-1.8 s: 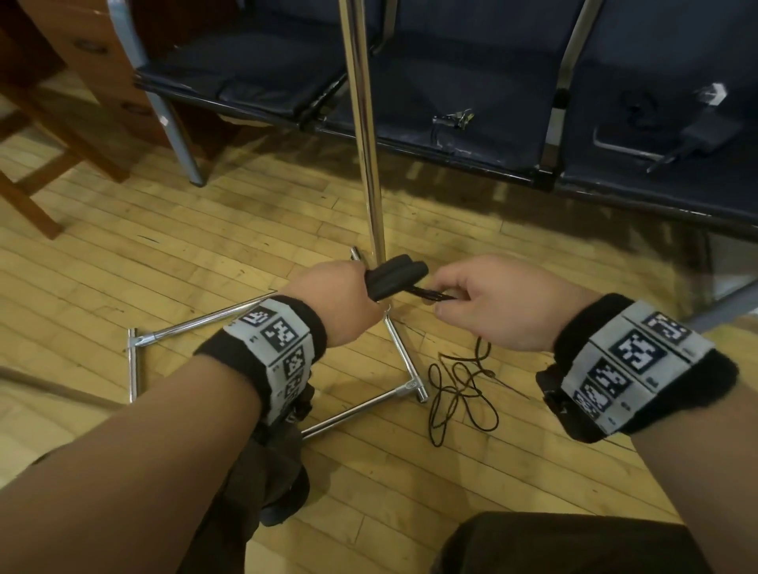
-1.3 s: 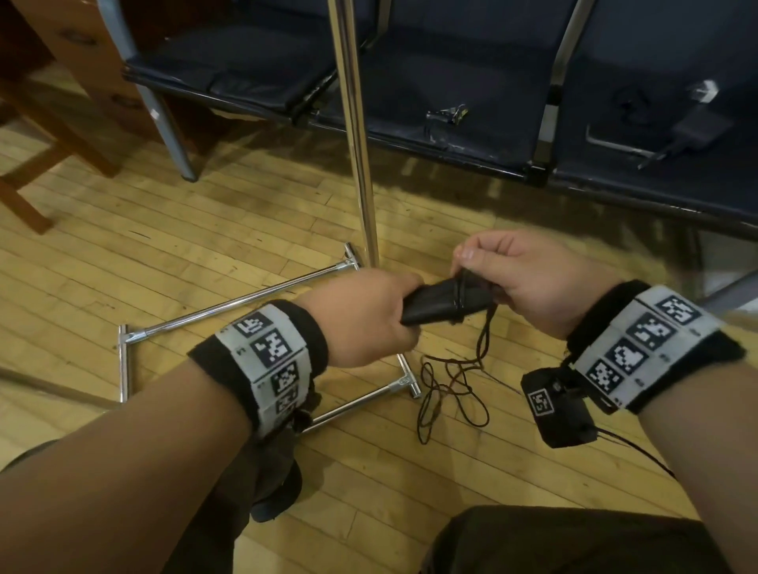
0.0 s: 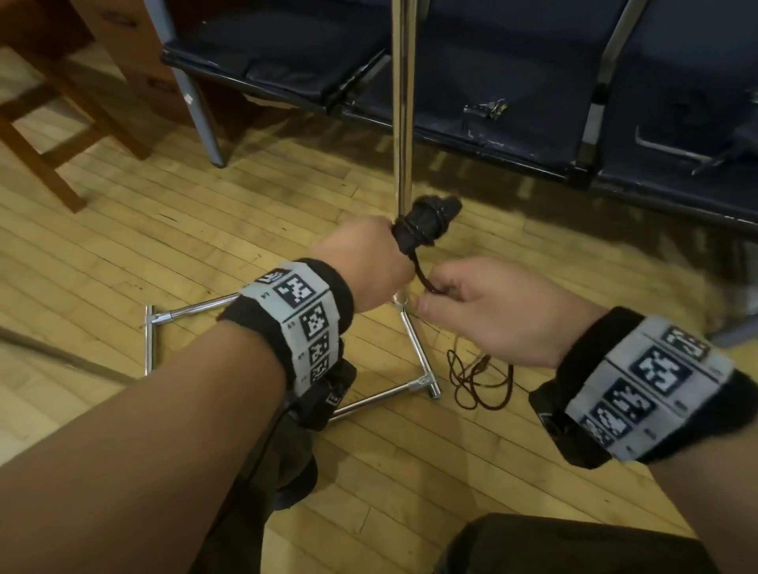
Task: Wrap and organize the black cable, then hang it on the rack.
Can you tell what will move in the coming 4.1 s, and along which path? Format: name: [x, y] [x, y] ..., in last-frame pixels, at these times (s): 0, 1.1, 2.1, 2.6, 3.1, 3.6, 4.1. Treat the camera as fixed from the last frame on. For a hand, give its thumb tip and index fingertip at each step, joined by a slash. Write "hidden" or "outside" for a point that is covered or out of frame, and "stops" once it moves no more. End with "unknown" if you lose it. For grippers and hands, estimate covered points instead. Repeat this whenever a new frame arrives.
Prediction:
black jump rope with handles: [412, 232] [397, 256] [443, 296] [442, 226] [412, 254] [464, 300] [413, 227]
left hand: [407, 260]/[404, 255] [381, 281]/[372, 283] [428, 304]/[425, 311] [459, 275]/[456, 265] [400, 296]/[397, 301] [451, 350]/[451, 344] [414, 287]/[413, 278]
right hand: [414, 294]/[431, 318] [414, 307]/[442, 328] [434, 281]/[451, 289] [475, 230]/[469, 284] [428, 298]/[439, 320] [476, 259]/[471, 281] [440, 311]/[425, 304]

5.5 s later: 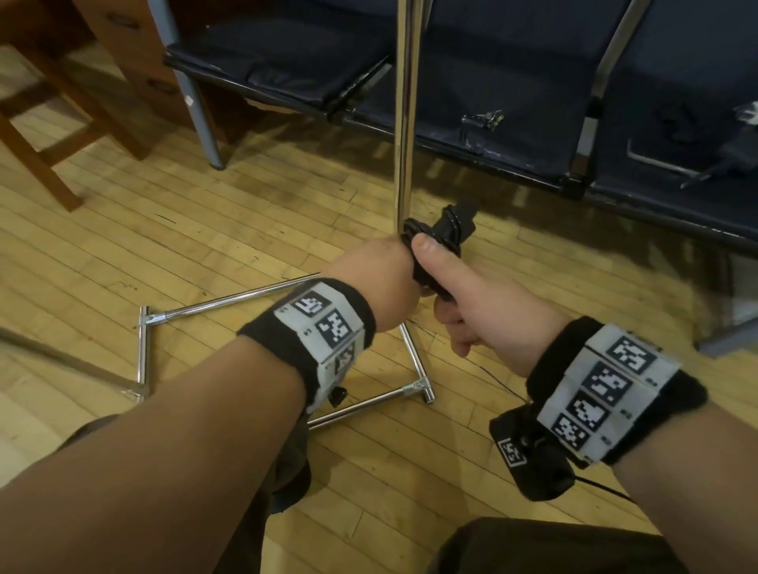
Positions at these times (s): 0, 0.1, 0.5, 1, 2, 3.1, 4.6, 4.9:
black jump rope with handles: [435, 240] [443, 245] [443, 252] [433, 306] [446, 347] [421, 257] [448, 301] [442, 279]
left hand: [409, 271]/[406, 268] [418, 284]/[420, 268] [423, 305]/[404, 261] [428, 331]/[424, 273] [430, 362]/[418, 348] [439, 215]/[439, 239] [471, 321]/[462, 311] [463, 288]/[463, 284]
right hand: [417, 241]/[411, 299] [420, 240]/[417, 299] [434, 263]/[451, 303] [427, 327]/[451, 331] [432, 312]/[427, 300] [471, 267]/[450, 281] [469, 268]/[457, 258] [489, 252]/[469, 236]

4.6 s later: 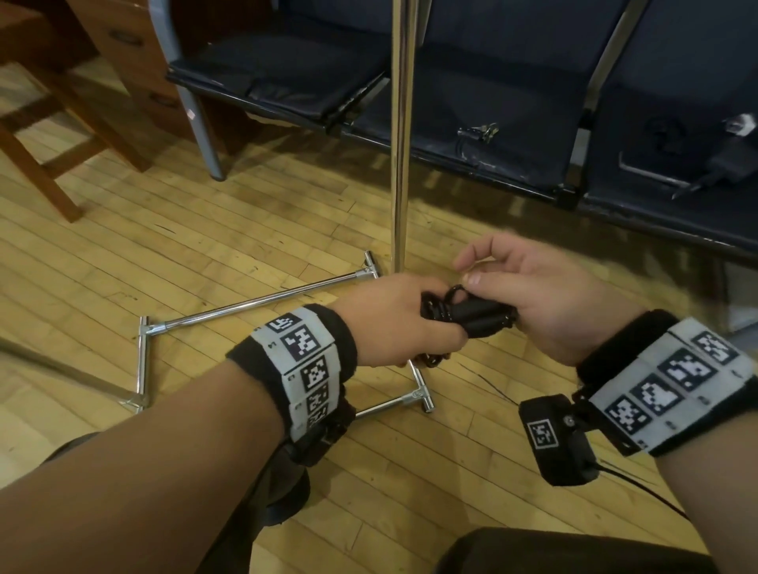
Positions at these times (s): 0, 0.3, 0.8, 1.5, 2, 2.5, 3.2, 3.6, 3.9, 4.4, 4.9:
black jump rope with handles: [443, 312] [437, 290] [425, 293] [428, 278] [430, 283] [425, 276] [433, 274] [438, 277] [431, 274] [439, 276] [438, 273]
left hand: [465, 332]/[457, 322] [457, 299]/[457, 296] [439, 270]/[442, 275] [437, 245]/[439, 259] [441, 248]/[439, 263] [432, 237]/[430, 254] [436, 240]/[432, 253] [444, 238]/[440, 254] [434, 234]/[433, 249] [449, 244]/[449, 261] [449, 238]/[459, 255]
right hand: [463, 280]/[451, 271] [483, 264]/[463, 249] [486, 244]/[471, 227] [491, 243]/[483, 215] [487, 249]/[465, 224] [485, 244]/[473, 215] [478, 239]/[480, 220] [476, 241]/[477, 227] [475, 237]/[475, 216] [486, 238]/[490, 222] [496, 228]/[478, 217]

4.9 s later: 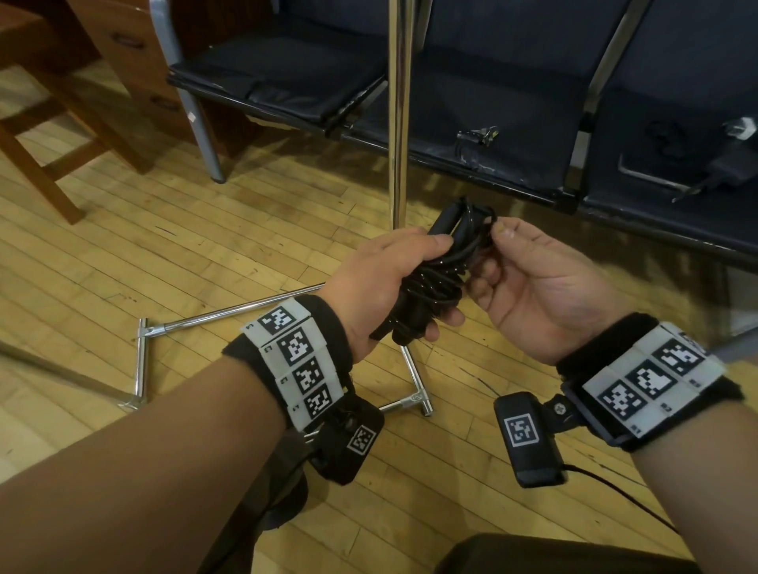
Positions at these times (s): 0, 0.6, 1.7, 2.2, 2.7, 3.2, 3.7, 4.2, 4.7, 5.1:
black jump rope with handles: [435, 278] [438, 288] [429, 268] [424, 254] [445, 286] [428, 300] [425, 315] [437, 307] [462, 296] [373, 169]
left hand: [445, 243]/[456, 260] [450, 251]/[442, 277] [452, 311]/[426, 262] [456, 283]/[435, 267] [475, 322]/[464, 306] [444, 328]/[426, 311] [465, 275]/[453, 282] [452, 275]/[446, 289] [467, 264]/[466, 243] unknown
right hand: [492, 233]/[474, 222] [508, 215]/[522, 239] [464, 251]/[474, 270] [464, 230]/[456, 246] [497, 204]/[458, 274] [462, 231]/[500, 302] [466, 236]/[461, 256] [484, 231]/[471, 244] [486, 199]/[470, 216] unknown

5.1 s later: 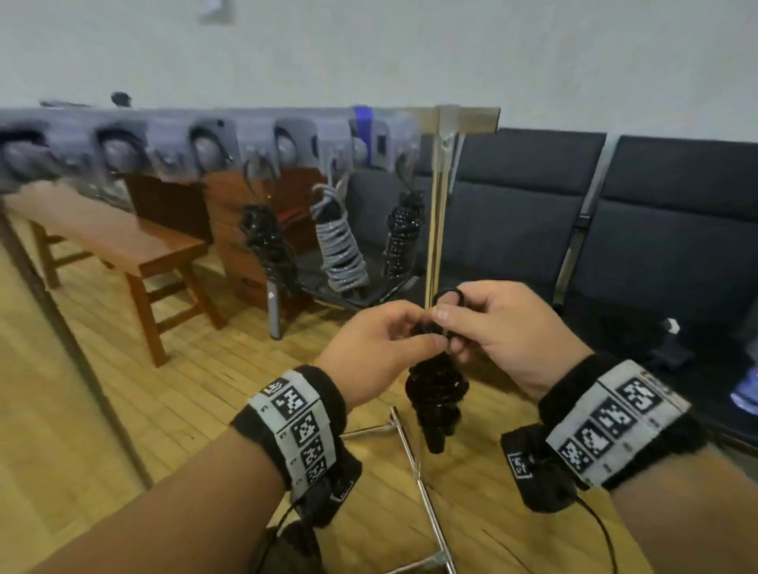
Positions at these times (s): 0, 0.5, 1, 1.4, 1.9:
black jump rope with handles: [436, 385] [281, 299] [214, 253] [209, 249] [192, 286]
left hand: [447, 342]/[443, 329] [262, 193]/[265, 211] [158, 159]/[167, 173] [150, 155]/[162, 183] [167, 197]/[171, 201]
right hand: [436, 309]/[436, 325] [273, 186]/[266, 193] [210, 142]/[204, 176] [198, 150]/[227, 195] [187, 187]/[191, 208]

